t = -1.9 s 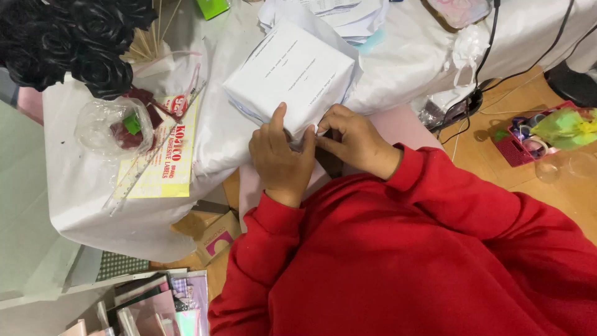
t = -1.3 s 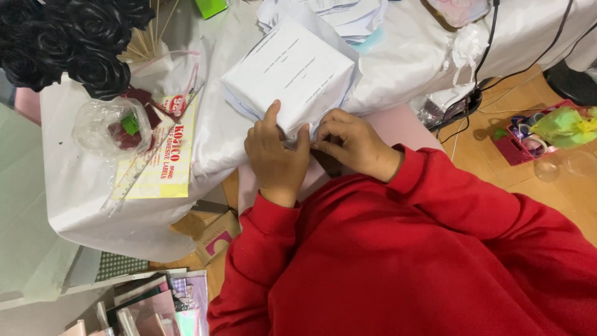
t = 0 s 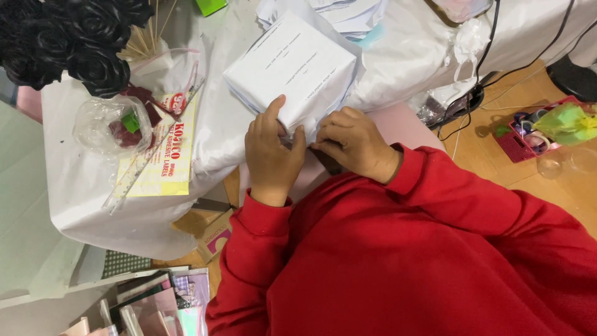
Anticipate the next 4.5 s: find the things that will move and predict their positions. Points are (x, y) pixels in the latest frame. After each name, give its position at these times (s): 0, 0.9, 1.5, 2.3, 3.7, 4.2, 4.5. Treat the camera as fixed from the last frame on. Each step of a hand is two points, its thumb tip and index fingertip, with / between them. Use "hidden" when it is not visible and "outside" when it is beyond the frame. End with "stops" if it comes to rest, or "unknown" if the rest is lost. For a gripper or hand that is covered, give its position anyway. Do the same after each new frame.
white wrapping sheet with slits: (322, 84) (319, 95) (318, 98) (320, 100) (319, 104) (324, 106) (325, 107)
small piece of clear tape: hidden hidden hidden (330, 138) (461, 31) (480, 12) hidden
left hand: (298, 129)/(281, 98) (317, 143)/(310, 138) (313, 146)/(316, 146) (323, 143)/(316, 134) (319, 141)/(319, 144) (320, 138)/(322, 143) (306, 143)/(304, 130)
right hand: (314, 142)/(319, 142) (328, 143)/(323, 134) (316, 145)/(317, 143) (339, 146)/(334, 142) (466, 30)/(465, 29) (495, 1)/outside (395, 77)/(397, 63)

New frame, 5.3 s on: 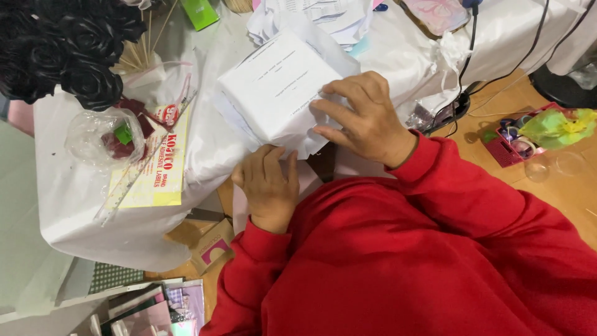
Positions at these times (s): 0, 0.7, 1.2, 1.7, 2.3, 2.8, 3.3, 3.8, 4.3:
white wrapping sheet with slits: (303, 126) (297, 141) (298, 142) (298, 140) (297, 144) (298, 136) (301, 134) (306, 134) (310, 130)
left hand: (292, 150)/(281, 148) (294, 151)/(294, 163) (281, 149)/(296, 163) (284, 146)/(296, 158) (288, 162)/(294, 162) (292, 163)/(296, 160) (292, 165)/(296, 162) (288, 163)/(299, 161) (299, 166)/(297, 162)
right hand: (313, 125)/(317, 104) (287, 134)/(277, 105) (291, 141)/(277, 104) (289, 139)/(277, 104) (288, 137)/(284, 116) (298, 157)/(304, 156) (303, 159)/(312, 158) (304, 165)/(312, 167) (310, 168)/(313, 173)

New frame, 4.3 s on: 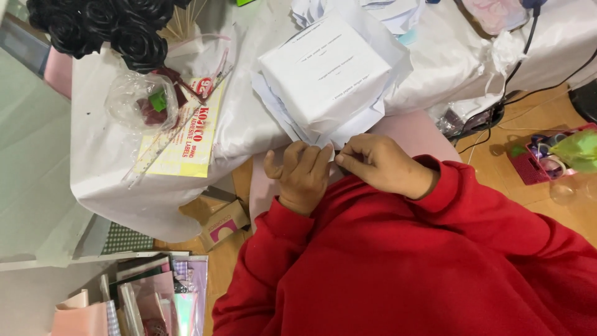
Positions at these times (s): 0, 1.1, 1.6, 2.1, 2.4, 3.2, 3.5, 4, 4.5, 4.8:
box wrapped in white printed paper: (324, 73) (324, 73) (324, 73) (324, 73) (324, 73) (324, 73) (323, 73) (315, 81) (294, 86) (284, 105)
white wrapping sheet with slits: (347, 119) (339, 123) (339, 123) (339, 123) (339, 123) (373, 104) (383, 95) (402, 66) stops
small piece of clear tape: (333, 152) (505, 44) (490, 53) (492, 46) hidden hidden hidden hidden hidden hidden
left hand: (331, 154)/(329, 151) (313, 152)/(312, 164) (311, 155)/(312, 164) (318, 159)/(312, 165) (316, 159)/(313, 166) (307, 140)/(301, 148) (293, 129)/(274, 117) (272, 87)/(274, 92) (247, 127)/(258, 104) (239, 147)/(249, 111)
right hand: (341, 157)/(343, 164) (517, 39)/(519, 59) (495, 51)/(500, 73) (491, 47)/(519, 37) (490, 40)/(513, 24) (412, 94)/(418, 55) (415, 98)/(415, 70) (364, 121)/(364, 78) (358, 140)/(381, 71) (402, 93)/(454, 38)

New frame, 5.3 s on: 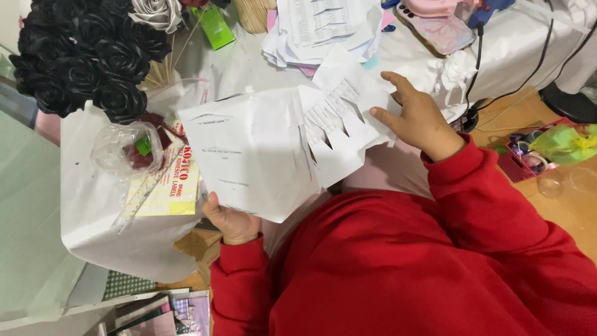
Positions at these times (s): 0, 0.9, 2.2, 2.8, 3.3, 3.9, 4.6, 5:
box wrapped in white printed paper: (250, 152) (216, 166) (272, 130) (311, 132) (302, 138) (295, 119) (305, 121) (303, 124)
white wrapping sheet with slits: (347, 117) (346, 123) hidden (314, 21) stops
left hand: (209, 191)/(213, 155) (178, 204)/(186, 165) (257, 183)/(241, 155) (311, 188)/(248, 189) (308, 175)/(252, 165) (308, 177)/(250, 141) (309, 169)/(268, 139) (313, 173)/(311, 138)
right hand: (376, 112)/(385, 76) (394, 91)/(388, 90) unknown

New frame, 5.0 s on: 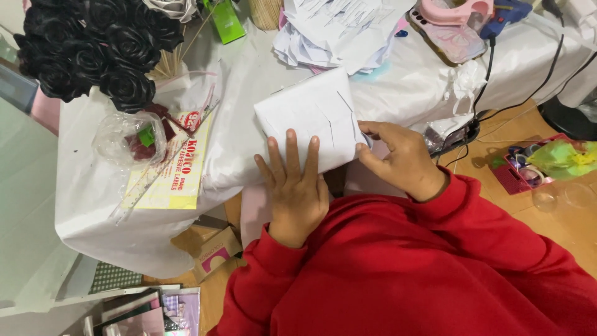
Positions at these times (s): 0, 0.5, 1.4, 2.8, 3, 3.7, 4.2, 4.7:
box wrapped in white printed paper: (310, 123) (313, 134) (316, 123) (318, 124) (312, 114) (316, 94) stops
left hand: (317, 173)/(318, 138) (317, 177)/(326, 155) (328, 183)/(258, 169) (315, 188)/(250, 154) (302, 158)/(260, 133) (330, 133)/(326, 109) (328, 131)/(327, 111) (327, 129)/(327, 110)
right hand: (359, 145)/(359, 128) (357, 152)/(363, 135) (361, 165)/(375, 128) (368, 156)/(376, 134) (355, 142)/(361, 125) (346, 144)/(346, 129) (343, 140)/(343, 128) (343, 140)/(343, 127)

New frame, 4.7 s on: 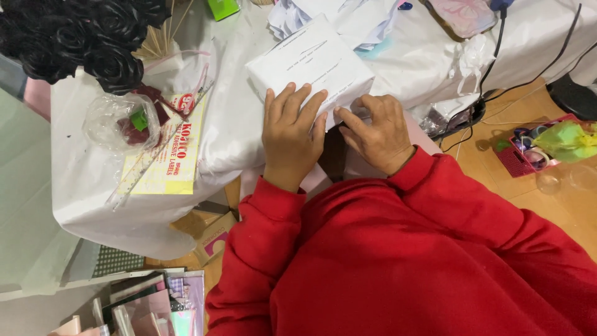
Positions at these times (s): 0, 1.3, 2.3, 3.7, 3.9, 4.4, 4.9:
small strip of tape with white paper: hidden hidden hidden (348, 127) (364, 137) (469, 55) (472, 39)
right hand: (341, 123)/(340, 110) (337, 133)/(339, 115) (336, 107)/(341, 110) (357, 137)/(362, 136) (375, 140)/(378, 134) (476, 49)/(481, 60) (471, 43)/(478, 40)

